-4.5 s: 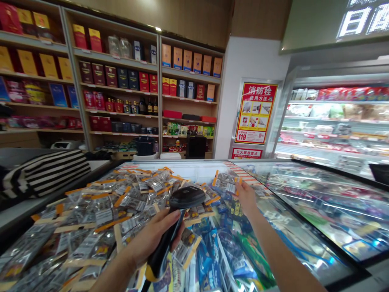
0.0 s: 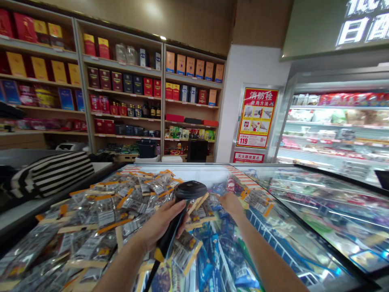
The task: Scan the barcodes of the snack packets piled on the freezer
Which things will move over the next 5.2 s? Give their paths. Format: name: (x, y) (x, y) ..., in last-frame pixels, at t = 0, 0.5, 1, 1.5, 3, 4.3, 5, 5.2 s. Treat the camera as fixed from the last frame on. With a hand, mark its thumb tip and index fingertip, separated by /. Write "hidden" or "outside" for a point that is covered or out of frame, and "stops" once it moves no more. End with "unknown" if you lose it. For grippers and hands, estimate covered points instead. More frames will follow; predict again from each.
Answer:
black handheld barcode scanner: (184, 204) (182, 204) (183, 204) (185, 205) (187, 214) (170, 201) (161, 199) (161, 200)
clear snack packet with orange ends: (215, 200) (223, 190) (226, 182) (227, 182) (228, 187) (256, 194) (265, 202) (265, 202)
clear snack packet with orange ends: hidden hidden hidden hidden hidden (193, 200) (202, 202) (218, 196)
left hand: (186, 201)/(188, 208) (185, 201)/(185, 212) (186, 202)/(187, 211) (187, 202)/(187, 211) (188, 212)/(190, 221) (174, 195)/(173, 207) (167, 192)/(166, 204) (165, 193)/(163, 207)
right hand: (219, 196)/(222, 204) (229, 192)/(230, 192) (233, 188)/(235, 187) (236, 187)/(237, 186) (240, 186)/(241, 187) (264, 192)/(271, 191) (214, 195)/(215, 201) (229, 190)/(229, 195)

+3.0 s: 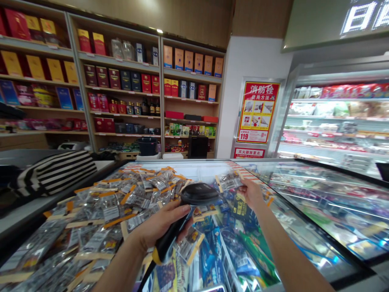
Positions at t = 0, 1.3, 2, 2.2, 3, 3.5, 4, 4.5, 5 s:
black handheld barcode scanner: (190, 208) (173, 196) (164, 194) (164, 195) (181, 202) (171, 198) (171, 199) (166, 198) (171, 202)
clear snack packet with orange ends: (229, 182) (257, 189) (266, 195) (266, 195) (266, 195) (266, 195) hidden hidden hidden
clear snack packet with orange ends: hidden (195, 195) (204, 197) (220, 190) (228, 183) (235, 188) (250, 190) stops
clear snack packet with orange ends: hidden hidden hidden (196, 194) (196, 194) (196, 194) (196, 194) (192, 195) (220, 186)
left hand: (190, 206)/(192, 214) (176, 190)/(176, 202) (169, 188)/(169, 199) (168, 189)/(166, 202) (181, 199)/(182, 212) (173, 193)/(174, 206) (174, 193)/(173, 206) (168, 191)/(171, 203) (171, 199)/(175, 211)
right hand: (241, 181)/(242, 181) (265, 186)/(272, 185) (216, 190)/(216, 195) (230, 185)/(230, 189) (239, 179)/(237, 183) (244, 187)/(244, 190) (260, 184)/(262, 183) (203, 189)/(207, 196) (231, 185)/(233, 187)

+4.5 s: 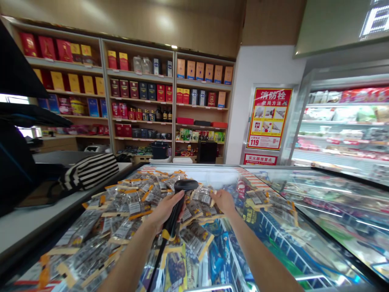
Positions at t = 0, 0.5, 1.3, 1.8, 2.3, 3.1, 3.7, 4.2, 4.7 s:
black handheld barcode scanner: (181, 197) (186, 201) (190, 203) (190, 203) (187, 201) stops
clear snack packet with orange ends: (204, 196) (229, 190) (234, 188) (240, 189) (248, 192) (259, 197) hidden hidden hidden
clear snack packet with orange ends: hidden (214, 195) (214, 195) (214, 195) (214, 195) (220, 192) (229, 189) (233, 188) (243, 191)
left hand: (183, 191)/(185, 202) (185, 198)/(189, 208) (191, 203)/(192, 212) (190, 201)/(194, 208) (188, 198)/(192, 206) (187, 199)/(189, 210) (188, 199)/(192, 208) (186, 199)/(192, 208) (184, 198)/(191, 205)
right hand: (213, 192)/(216, 199) (240, 189)/(241, 192) (244, 187)/(245, 190) (250, 188)/(251, 191) unknown

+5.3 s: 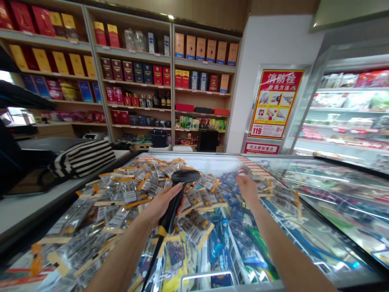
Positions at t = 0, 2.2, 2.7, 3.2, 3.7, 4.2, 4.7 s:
black handheld barcode scanner: (180, 188) (182, 190) (180, 188) (181, 189) (187, 193) (184, 191) (178, 187)
clear snack packet with orange ends: (230, 178) hidden (265, 183) (265, 183) (265, 183) (265, 183) hidden
clear snack packet with orange ends: (209, 183) (209, 183) (210, 181) (221, 181) (230, 177) (232, 177) (250, 178)
left hand: (182, 185)/(183, 197) (185, 185)/(188, 195) (183, 185)/(185, 196) (183, 185)/(185, 196) (187, 191)/(190, 200) (186, 188)/(187, 200) (180, 183)/(183, 194)

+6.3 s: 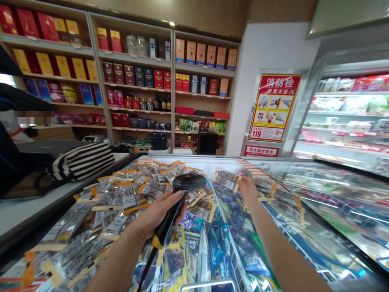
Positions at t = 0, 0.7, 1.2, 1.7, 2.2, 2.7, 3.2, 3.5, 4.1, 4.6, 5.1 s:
black handheld barcode scanner: (182, 195) (182, 196) (180, 193) (177, 191) (174, 192) (174, 191) (182, 194) (185, 197) stops
clear snack packet with orange ends: (226, 181) (236, 184) (242, 186) (256, 186) (275, 194) stops
clear snack packet with orange ends: hidden hidden hidden hidden (204, 189) (214, 188) (226, 183) (228, 182) stops
left hand: (182, 193)/(185, 208) (184, 194)/(186, 207) (181, 190)/(183, 206) (178, 188)/(180, 203) (178, 188)/(178, 200) (178, 187)/(179, 199) (186, 190)/(187, 199) (188, 193)/(188, 204) stops

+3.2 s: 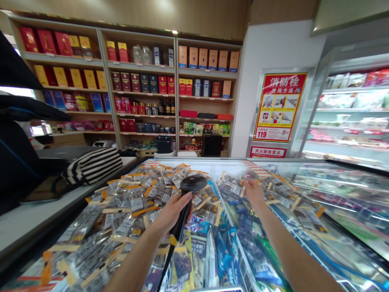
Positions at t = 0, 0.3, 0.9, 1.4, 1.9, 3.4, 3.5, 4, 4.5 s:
clear snack packet with orange ends: (232, 186) (234, 184) (237, 182) (236, 181) (236, 181) (271, 186) stops
left hand: (192, 193)/(193, 202) (194, 196)/(194, 207) (193, 199)/(195, 208) (191, 199)/(194, 208) (190, 199)/(194, 208) (187, 195)/(187, 208) (189, 197)/(188, 211) (191, 200)/(192, 211) (190, 201)/(191, 211)

